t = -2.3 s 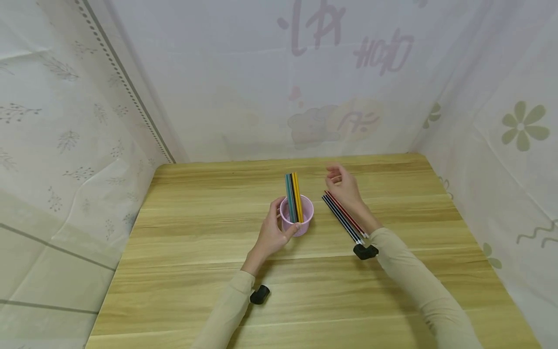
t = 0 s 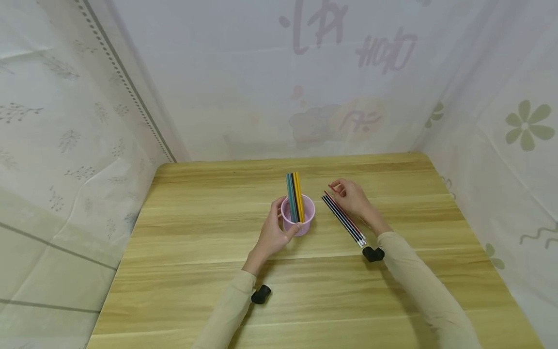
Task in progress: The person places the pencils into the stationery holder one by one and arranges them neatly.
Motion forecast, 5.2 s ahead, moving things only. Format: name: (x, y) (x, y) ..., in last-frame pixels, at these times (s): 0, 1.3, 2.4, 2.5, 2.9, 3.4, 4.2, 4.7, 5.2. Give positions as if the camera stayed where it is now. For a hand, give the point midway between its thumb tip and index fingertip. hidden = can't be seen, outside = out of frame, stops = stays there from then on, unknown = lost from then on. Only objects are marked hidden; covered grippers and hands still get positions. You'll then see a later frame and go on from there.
red striped pencil: (347, 208) (321, 175) (305, 189) (305, 190) (303, 195) stops
right hand: (328, 191) (312, 152) (299, 166) (298, 169) (300, 175) (311, 174) (325, 182) (328, 191) (330, 195)

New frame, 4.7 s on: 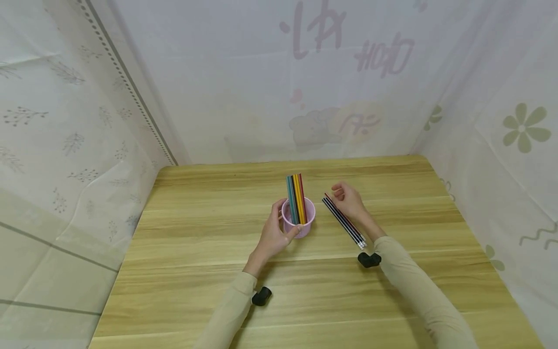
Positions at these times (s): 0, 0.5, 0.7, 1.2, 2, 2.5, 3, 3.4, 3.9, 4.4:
red striped pencil: (345, 218) (347, 217) (349, 215) (347, 210) (331, 185) (317, 174) (301, 187) (295, 194) stops
right hand: (328, 195) (330, 199) (332, 198) (329, 194) (317, 161) (312, 148) (295, 163) (288, 175) (296, 178) (307, 173)

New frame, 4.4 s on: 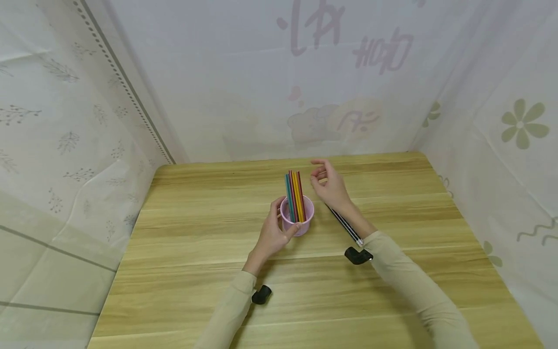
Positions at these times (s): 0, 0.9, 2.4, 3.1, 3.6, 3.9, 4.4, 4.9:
dark blue striped pencil: (344, 218) (344, 218) (351, 215) (347, 207) (335, 200) (328, 192) (320, 179) (308, 177)
right hand: (306, 171) (321, 181) (336, 199) (330, 186) (321, 176) (317, 167) (314, 152) (304, 153)

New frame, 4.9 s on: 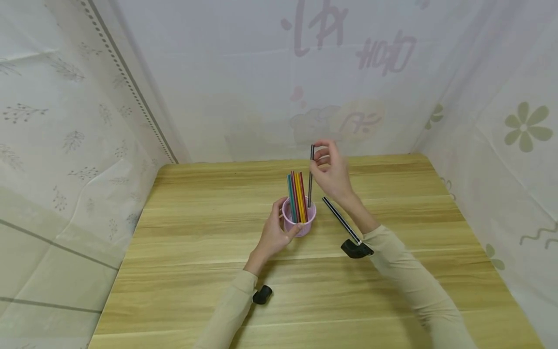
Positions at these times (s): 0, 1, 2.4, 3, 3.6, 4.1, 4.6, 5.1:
dark blue striped pencil: (310, 178) (303, 192) (297, 197) stops
right hand: (307, 154) (296, 173) (316, 178) (324, 187) (326, 197) (329, 203) (332, 204) (329, 197)

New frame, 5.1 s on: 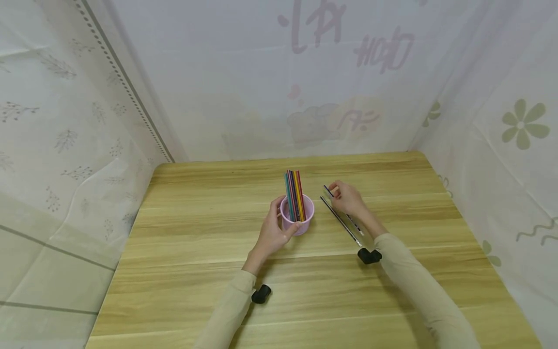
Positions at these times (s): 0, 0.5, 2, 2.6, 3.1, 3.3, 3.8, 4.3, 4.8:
dark blue striped pencil: (344, 210) (334, 197) (300, 186) (301, 195) stops
right hand: (327, 196) (320, 179) (293, 166) (293, 179) (301, 179) (306, 176) (314, 180) (320, 187) (325, 199)

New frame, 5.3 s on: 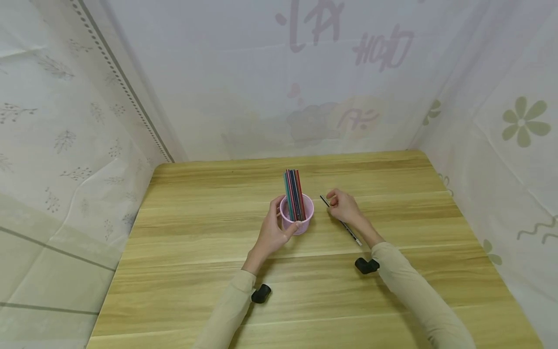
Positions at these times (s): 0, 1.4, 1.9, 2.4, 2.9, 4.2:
dark blue striped pencil: (340, 220) (333, 208) (324, 195) (311, 177) (299, 181) (296, 196)
right hand: (324, 204) (316, 187) (310, 172) (307, 154) (296, 158) (290, 177)

